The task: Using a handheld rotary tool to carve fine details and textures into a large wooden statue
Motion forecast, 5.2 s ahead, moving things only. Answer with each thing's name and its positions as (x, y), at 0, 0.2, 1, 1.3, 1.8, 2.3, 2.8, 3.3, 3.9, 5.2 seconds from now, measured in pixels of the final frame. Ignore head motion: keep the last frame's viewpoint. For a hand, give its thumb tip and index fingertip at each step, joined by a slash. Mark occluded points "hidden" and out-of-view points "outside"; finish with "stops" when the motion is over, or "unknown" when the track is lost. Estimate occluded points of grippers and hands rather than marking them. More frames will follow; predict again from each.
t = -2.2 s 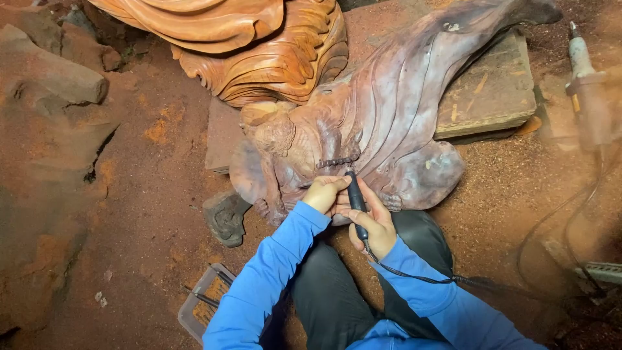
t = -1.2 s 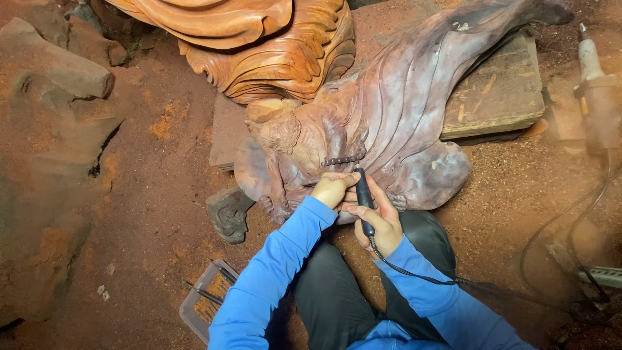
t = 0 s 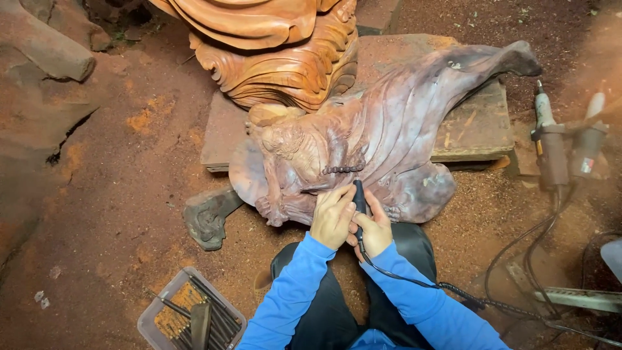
black corded rotary carving handpiece: (360, 206) (357, 203) (355, 201) (355, 201) (355, 201) (355, 200) (356, 200) (357, 200) (356, 199) (390, 196)
left hand: (353, 203)/(357, 187) (350, 200)/(356, 183) (348, 203)/(354, 184) (349, 204)/(354, 184) (349, 204)/(355, 183) (348, 206)/(354, 185) (348, 205)/(355, 184) (349, 204)/(357, 183) (347, 205)/(354, 184) (374, 217)/(373, 189)
right hand: (353, 215)/(367, 190) (350, 211)/(366, 185) (345, 206)/(364, 185) (344, 207)/(364, 185) (345, 207)/(363, 184) (345, 208)/(362, 183) (345, 208)/(363, 185) (349, 209)/(365, 185) (345, 209)/(364, 184) (388, 211)/(375, 183)

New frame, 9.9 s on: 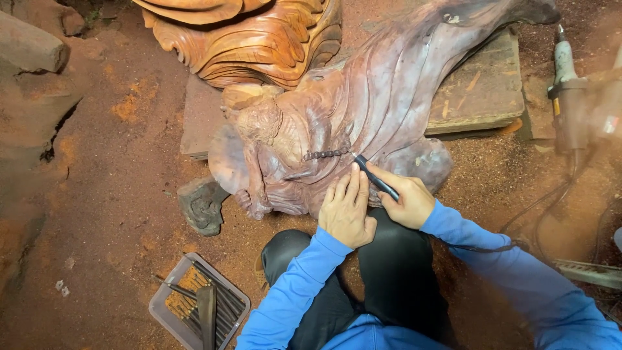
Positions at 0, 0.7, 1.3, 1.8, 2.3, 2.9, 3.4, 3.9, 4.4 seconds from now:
black corded rotary carving handpiece: (378, 180) (378, 179) (463, 168) (405, 175) (425, 179) (410, 167) (399, 167) stops
left hand: (367, 213)/(364, 170) (366, 213)/(365, 171) (353, 244)/(350, 248) (384, 183)/(387, 165) (387, 160)/(398, 155) (371, 159)/(383, 152) (358, 158)/(372, 147) stops
right hand: (382, 197)/(367, 166) (381, 196)/(368, 167) (460, 196)/(458, 176) (416, 192)/(401, 156) (450, 165)/(411, 162) (404, 175)/(393, 161) (395, 176)/(383, 162) stops

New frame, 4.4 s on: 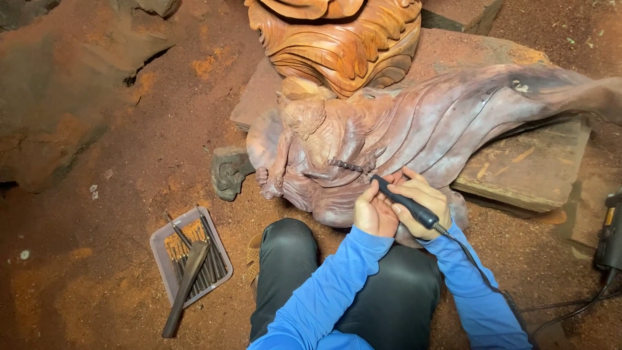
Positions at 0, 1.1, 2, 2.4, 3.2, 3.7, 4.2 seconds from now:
black corded rotary carving handpiece: (405, 201) (415, 186) (398, 203) (402, 200) (393, 208) (383, 212) (379, 209)
left hand: (373, 179)/(390, 175) (384, 172)/(392, 172) (370, 181)/(390, 174) (375, 179)/(393, 174) (373, 180)/(393, 178) (375, 180)/(396, 180) (380, 179)/(396, 181)
right hand: (393, 204)/(388, 189) (406, 183)/(397, 171) (383, 203)/(380, 188) (387, 201)/(384, 185) (376, 207)/(377, 190) (361, 210)/(364, 192) (352, 205)/(355, 189)

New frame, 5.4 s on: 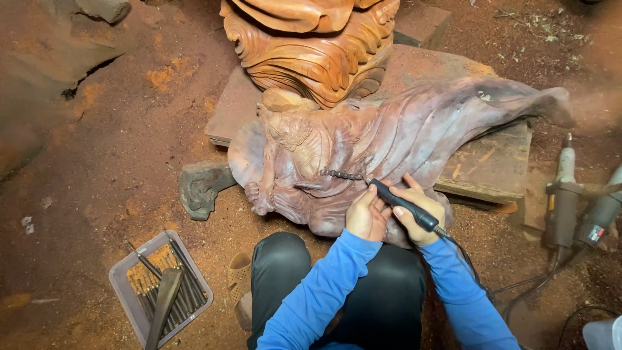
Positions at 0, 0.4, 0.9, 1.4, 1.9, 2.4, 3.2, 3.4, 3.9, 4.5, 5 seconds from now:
black corded rotary carving handpiece: (404, 204) (404, 199) (405, 196) (406, 197) (406, 195) (410, 196) (406, 192) (406, 192) (411, 190) (412, 181) (413, 181)
right hand: (395, 207)/(390, 189) (396, 199)/(392, 186) (397, 196)/(393, 185) (398, 195)/(394, 184) (400, 193)/(396, 181) (406, 192)/(401, 179) (401, 188)/(394, 180) (401, 186)/(394, 178) (405, 186)/(399, 178) (406, 179)/(398, 172) (409, 180)/(400, 171)

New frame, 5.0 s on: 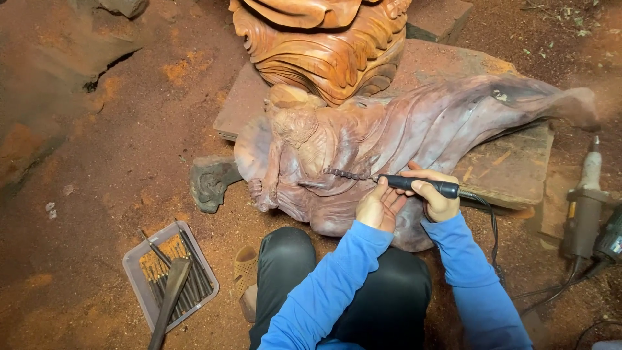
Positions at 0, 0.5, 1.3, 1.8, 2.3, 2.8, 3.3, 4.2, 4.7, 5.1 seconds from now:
black corded rotary carving handpiece: (418, 185) (420, 186) (409, 199) (408, 199) (410, 197) (415, 188) (416, 185) (367, 214) stops
left hand: (383, 177)/(390, 179) (385, 177)/(392, 178) (376, 179)/(387, 178) (376, 181)/(389, 178) (376, 181)/(385, 181) (379, 179)/(386, 181) (381, 178)/(390, 181) (369, 187)/(383, 187) stops
right hand: (412, 184)/(403, 174) (415, 185)/(408, 172) (397, 198)/(393, 186) (397, 198)/(394, 186) (398, 196)/(395, 184) (407, 184)/(399, 178) (406, 182)/(401, 173) (352, 213)/(356, 194) (351, 209)/(356, 191) (351, 208)/(355, 191)

